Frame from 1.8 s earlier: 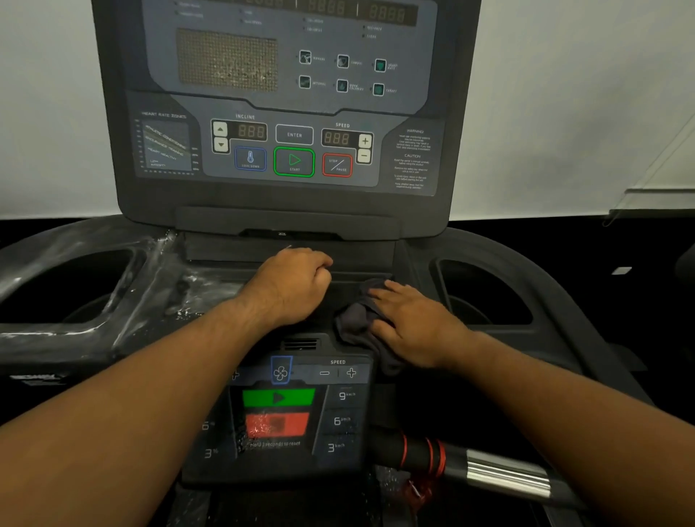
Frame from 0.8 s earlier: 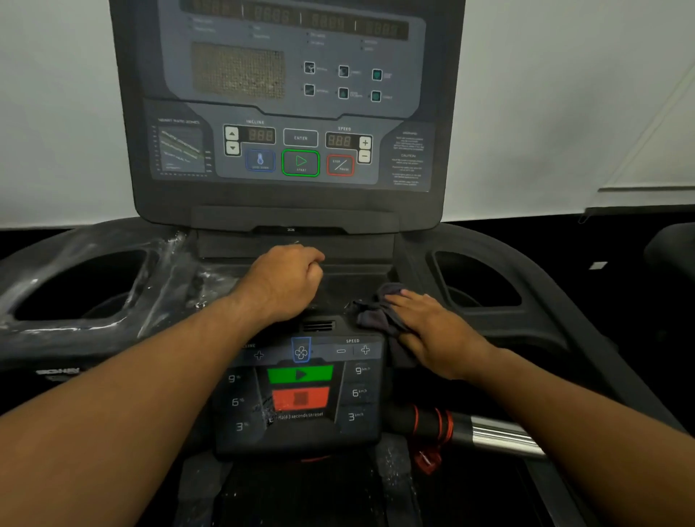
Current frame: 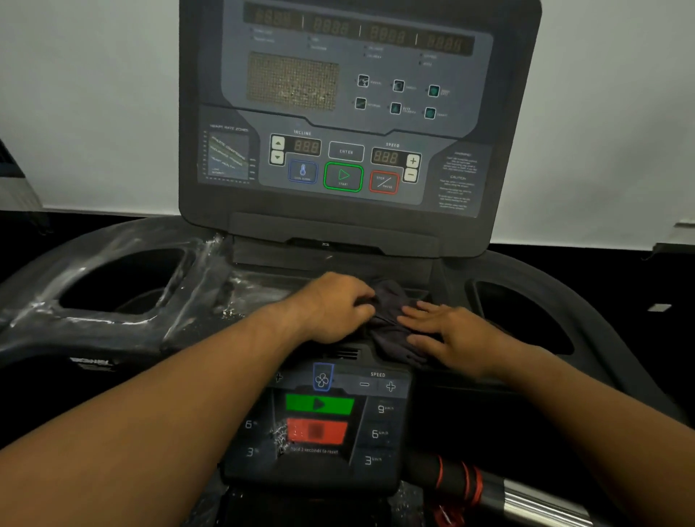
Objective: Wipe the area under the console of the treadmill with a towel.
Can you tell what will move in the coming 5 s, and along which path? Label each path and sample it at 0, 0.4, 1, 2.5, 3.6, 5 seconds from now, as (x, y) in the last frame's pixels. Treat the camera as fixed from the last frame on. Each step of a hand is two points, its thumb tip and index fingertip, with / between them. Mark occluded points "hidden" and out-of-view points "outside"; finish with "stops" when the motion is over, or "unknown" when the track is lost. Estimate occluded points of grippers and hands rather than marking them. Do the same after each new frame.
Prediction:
dark gray towel: (392, 321) (333, 295) (302, 288) (255, 290) (273, 306) (226, 273)
left hand: (370, 309)/(370, 305) (327, 300)/(339, 294) (310, 313)/(329, 291) (259, 303)/(277, 280) (276, 329)/(300, 313) (254, 271)/(223, 236)
right hand: (409, 337)/(394, 313) (345, 312)/(328, 292) (379, 317)/(376, 288) (392, 305)/(390, 284) (406, 300)/(398, 287) (290, 309)/(285, 280)

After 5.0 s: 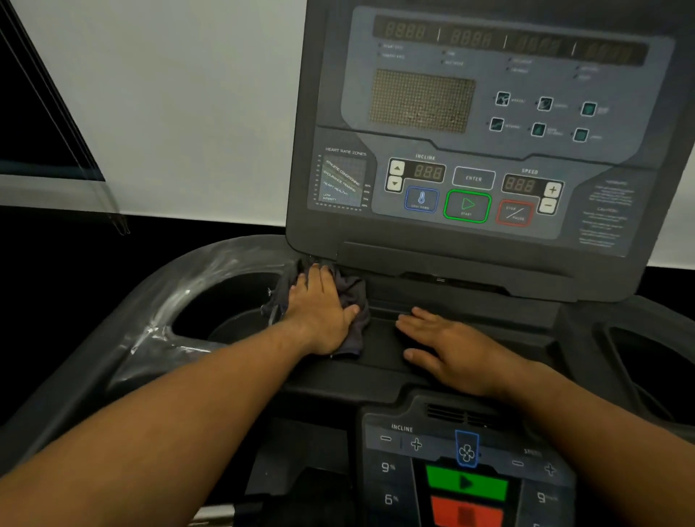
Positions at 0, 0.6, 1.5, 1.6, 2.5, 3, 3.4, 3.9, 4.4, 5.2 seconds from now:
dark gray towel: (326, 302) (322, 338) (328, 307) (325, 325) (343, 354) (342, 306) (342, 307) (349, 360) (367, 339) (375, 338)
left hand: (356, 302)/(322, 261) (344, 343)/(319, 294) (350, 319)/(323, 271) (347, 337)/(328, 288) (353, 362)/(357, 320) (351, 305)/(326, 278) (348, 305)/(321, 277) (354, 379)/(358, 341) (373, 344)/(369, 301) (372, 342)/(363, 308)
right hand: (404, 352)/(392, 316) (398, 355)/(385, 324) (400, 359)/(382, 327) (403, 361)/(382, 327) (413, 375)/(397, 361) (411, 377)/(395, 361) (409, 377)/(396, 360) (410, 375)/(395, 361) (411, 372)/(394, 357) (410, 373)/(392, 363)

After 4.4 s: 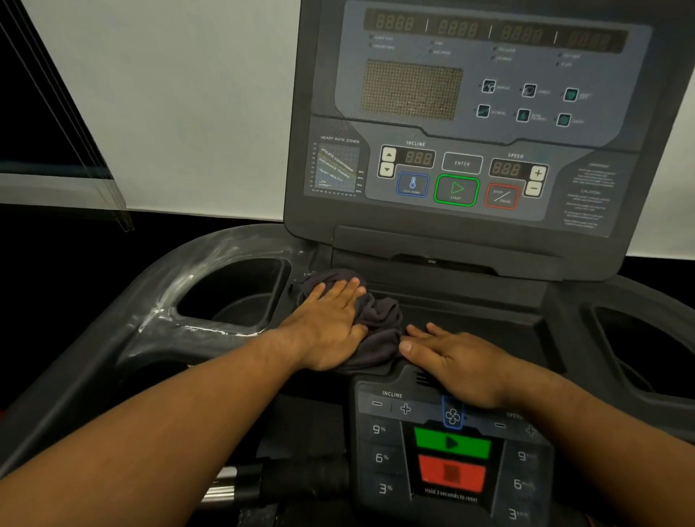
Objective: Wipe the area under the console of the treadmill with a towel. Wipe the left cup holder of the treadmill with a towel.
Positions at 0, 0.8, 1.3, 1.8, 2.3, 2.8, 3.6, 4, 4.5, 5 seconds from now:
dark gray towel: (362, 318) (369, 317) (404, 314) (349, 335) (359, 332) (324, 322) (289, 234) (190, 247) (203, 240) (298, 255)
left hand: (367, 322)/(363, 283) (365, 320)/(358, 290) (407, 329)/(406, 294) (345, 345)/(326, 349) (352, 340)/(335, 339) (313, 321)/(292, 289) (296, 236)/(285, 223) (191, 266)/(163, 249) (216, 256)/(184, 234) (309, 251)/(305, 228)
right hand: (401, 344)/(387, 333) (401, 345)/(385, 339) (409, 341)/(408, 369) (410, 343)/(395, 339) (421, 343)/(403, 334) (411, 339)/(399, 327) (333, 316)/(342, 282) (300, 297)/(307, 268) (288, 297)/(294, 269) (300, 297)/(297, 269)

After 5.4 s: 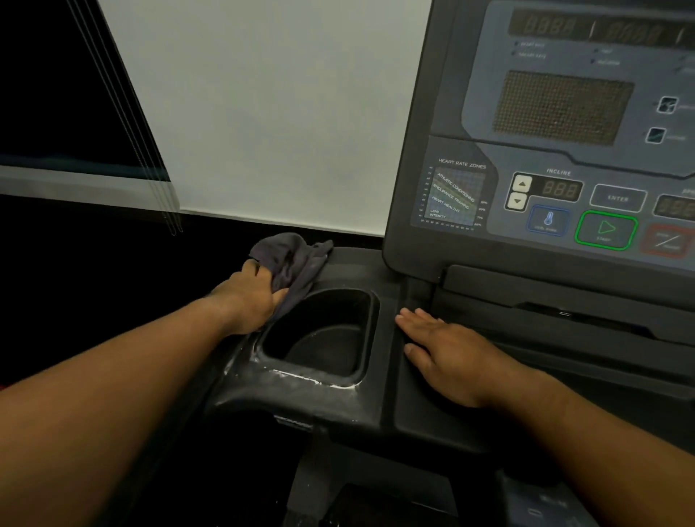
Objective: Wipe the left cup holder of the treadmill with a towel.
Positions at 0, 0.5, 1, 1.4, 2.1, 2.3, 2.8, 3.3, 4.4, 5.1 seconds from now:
dark gray towel: (287, 266) (260, 349) (297, 370) (317, 353) (349, 361) (334, 371) (357, 357) (355, 346) (338, 376) (311, 370)
left hand: (289, 289)/(269, 261) (254, 387)/(249, 346) (322, 412)/(291, 350) (338, 368)/(318, 361) (374, 359)/(349, 351) (337, 378)/(328, 375) (376, 357)/(342, 350) (377, 362)/(360, 340) (386, 364)/(347, 377) (374, 334)/(363, 348)
right hand: (405, 344)/(393, 309) (398, 369)/(392, 332) (398, 369)/(392, 334) (400, 367)/(391, 335) (411, 353)/(397, 322) (415, 359)/(399, 323) (411, 355)/(399, 320) (411, 363)/(400, 322) (401, 360)/(397, 322) (411, 360)/(400, 320)

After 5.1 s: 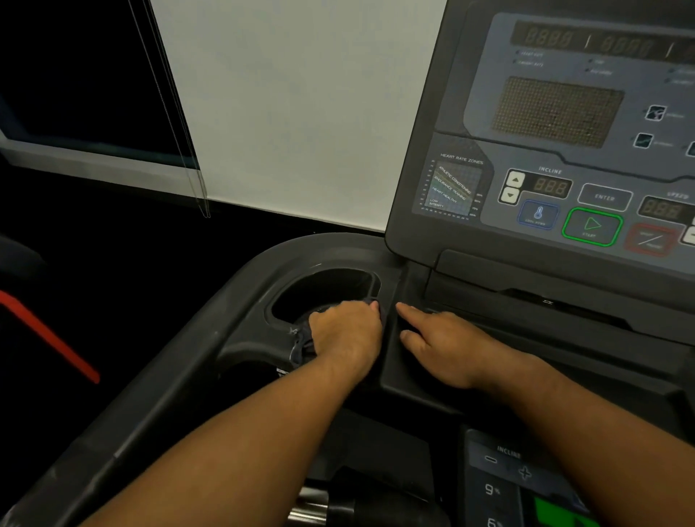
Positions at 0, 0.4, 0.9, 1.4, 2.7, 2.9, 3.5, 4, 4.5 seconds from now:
dark gray towel: (313, 335) (329, 302) (351, 316) (371, 318) (367, 332) (383, 295) (323, 280) (395, 271) (315, 270)
left hand: (372, 309)/(361, 321) (370, 272)/(366, 288) (361, 348)/(360, 325) (385, 340)/(393, 307) (375, 358)/(385, 344) (392, 305)/(397, 282) (325, 267)/(309, 260) (402, 287)/(388, 295) (315, 279)/(312, 259)
right hand: (400, 329)/(396, 297) (403, 332)/(397, 298) (402, 335)/(398, 300) (421, 319)/(402, 292) (421, 319)/(407, 287) (419, 317)/(408, 285) (409, 313)/(407, 285) (410, 311)/(403, 291) (410, 321)/(409, 289)

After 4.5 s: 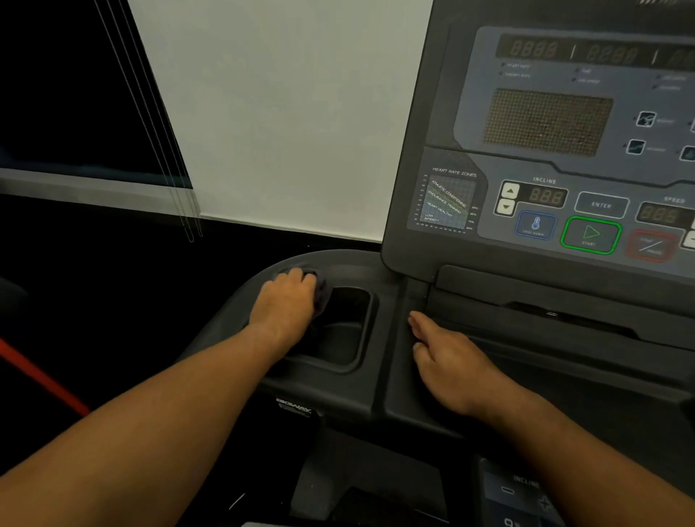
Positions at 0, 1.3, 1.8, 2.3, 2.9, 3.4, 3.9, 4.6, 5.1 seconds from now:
dark gray towel: (312, 291) (352, 320) (355, 332) (335, 346) (350, 335) (344, 349) (344, 336) (259, 342) (302, 289)
left hand: (311, 300)/(308, 280) (354, 324)/(357, 337) (339, 339)/(352, 342) (321, 349)/(321, 346) (326, 335)/(330, 335) (354, 336)/(350, 355) (364, 369)/(362, 361) (265, 374)/(257, 352) (304, 294)/(311, 274)
right hand: (412, 341)/(409, 307) (411, 337)/(408, 302) (397, 340)/(395, 305) (393, 347)/(389, 312) (394, 352)/(389, 314) (402, 351)/(391, 312) (402, 357)/(391, 315) stops

